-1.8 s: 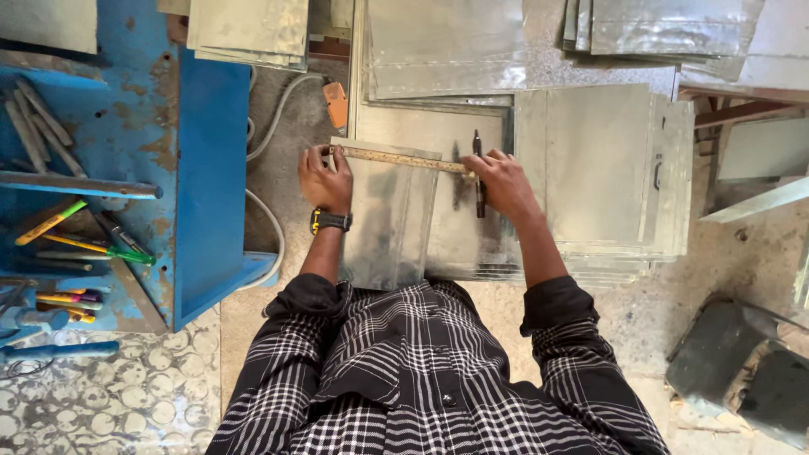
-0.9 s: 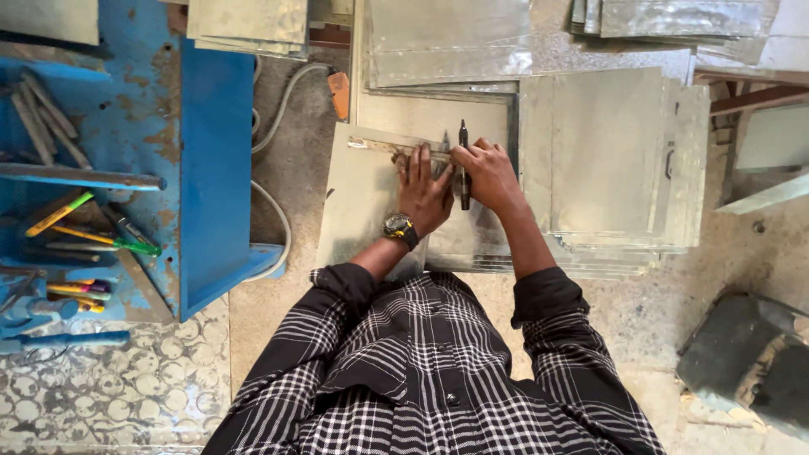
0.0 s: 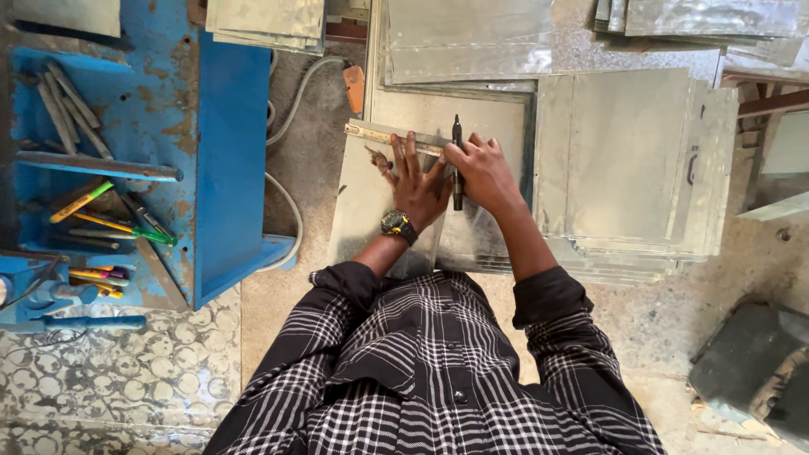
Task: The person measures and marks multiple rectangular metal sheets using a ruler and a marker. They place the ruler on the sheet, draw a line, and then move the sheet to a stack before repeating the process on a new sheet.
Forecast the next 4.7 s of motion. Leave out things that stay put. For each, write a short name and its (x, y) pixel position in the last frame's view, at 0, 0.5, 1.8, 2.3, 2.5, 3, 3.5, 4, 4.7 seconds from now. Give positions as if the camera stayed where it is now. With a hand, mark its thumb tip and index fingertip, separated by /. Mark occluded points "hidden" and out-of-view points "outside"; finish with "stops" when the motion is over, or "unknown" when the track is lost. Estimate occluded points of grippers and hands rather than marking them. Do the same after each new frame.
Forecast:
black marker: (458, 163) (487, 169) (483, 170) (479, 169) (481, 168) (499, 147) (494, 152) (496, 144) (495, 139)
left hand: (449, 179)/(447, 151) (460, 183)/(452, 151) (473, 194)/(466, 154) stops
right hand: (460, 168)/(451, 152) (492, 175)/(482, 160) (487, 178)/(477, 158) (482, 175)/(473, 155) (483, 176)/(473, 155) (481, 139)/(479, 132) (476, 131)/(481, 119) (485, 125)/(489, 125) (468, 144)/(473, 136)

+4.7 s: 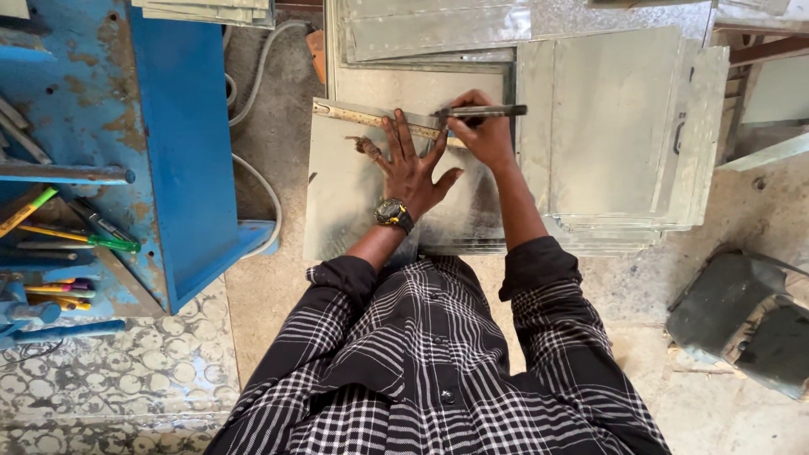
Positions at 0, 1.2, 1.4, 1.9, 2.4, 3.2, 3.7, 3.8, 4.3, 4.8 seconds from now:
black marker: (480, 111) (448, 144) (442, 156) (471, 148) (472, 151) (466, 145) (463, 145) (462, 144) (465, 140) (472, 133)
small dark marker cap: (362, 144) (340, 133) (363, 114) (314, 99) (321, 99) (324, 117) (326, 129) (329, 135) (331, 146) (332, 144)
left hand: (460, 173)/(446, 124) (407, 137)/(402, 120) (392, 114)/(372, 110) (341, 92)/(320, 94) (346, 92)/(327, 95) (369, 122)/(340, 105) (432, 120)/(359, 94) (440, 124)/(368, 86) (446, 129)/(376, 83) (437, 119)/(378, 78)
right hand: (451, 118)/(456, 109) (450, 145)/(437, 132) (442, 152)/(431, 141) (470, 142)/(459, 133) (472, 146)/(462, 137) (466, 140)/(451, 128) (466, 141)/(452, 131) (464, 142)/(452, 131) (466, 139)/(449, 120) (471, 132)/(463, 122)

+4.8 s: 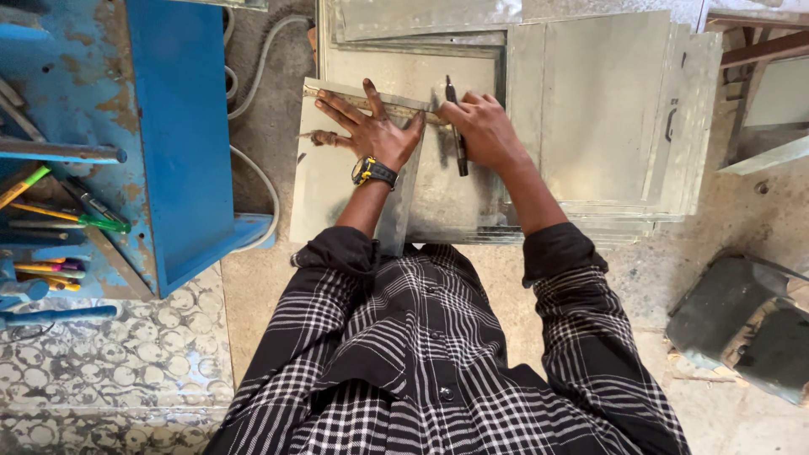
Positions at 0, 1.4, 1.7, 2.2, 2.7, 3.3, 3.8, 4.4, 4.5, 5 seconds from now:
black marker: (456, 126) (450, 128) (460, 111) (462, 83) (463, 98) (465, 100) (476, 102) (462, 102) stops
left hand: (423, 114)/(363, 71) (430, 118)/(360, 79) (429, 113)/(357, 78) (429, 116)/(359, 78) (430, 117)/(359, 81) (434, 120)/(364, 82) (443, 121)/(376, 82) (431, 119)/(362, 82) stops
right hand: (455, 125)/(447, 115) (451, 134)/(444, 122) (435, 113)/(440, 91) (434, 105)/(437, 95) (434, 107)/(439, 99) (438, 111)/(441, 103) (449, 112)/(453, 104) (437, 113)/(439, 104) stops

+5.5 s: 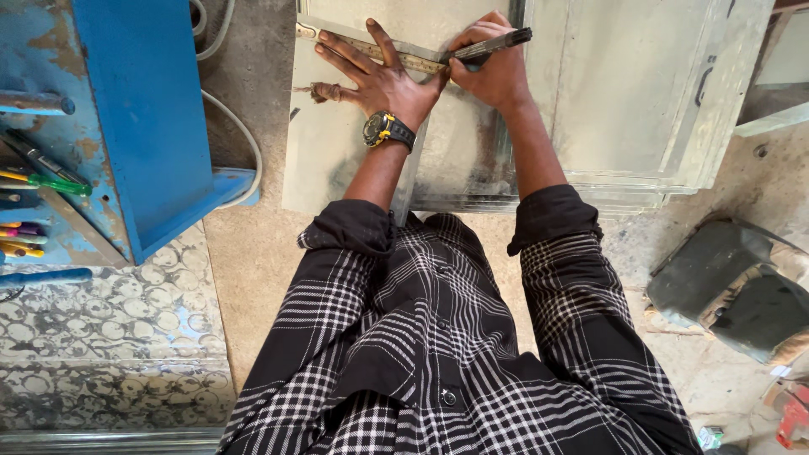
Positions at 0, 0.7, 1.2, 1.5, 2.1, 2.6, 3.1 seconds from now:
steel ruler: (377, 53) (376, 54) (376, 53) (376, 52) (378, 43) (375, 42) (371, 28)
black marker: (487, 47) (486, 46) (487, 48) (485, 44) (472, 82) (471, 75) (464, 73)
small dark marker cap: (317, 91) (316, 91) (316, 91) (316, 91) (309, 84) (306, 83) (299, 72)
left hand: (447, 67)/(367, 17) (447, 65)/(366, 16) (449, 63)/(366, 15) (448, 63)/(366, 17) (419, 34)/outside (414, 40)/(362, 4) (406, 37)/outside
right hand: (456, 62)/(457, 50) (455, 60)/(456, 49) (456, 58)/(457, 47) (455, 50)/(461, 39) (463, 71)/(463, 67) (463, 60)/(459, 61) (457, 60)/(448, 50)

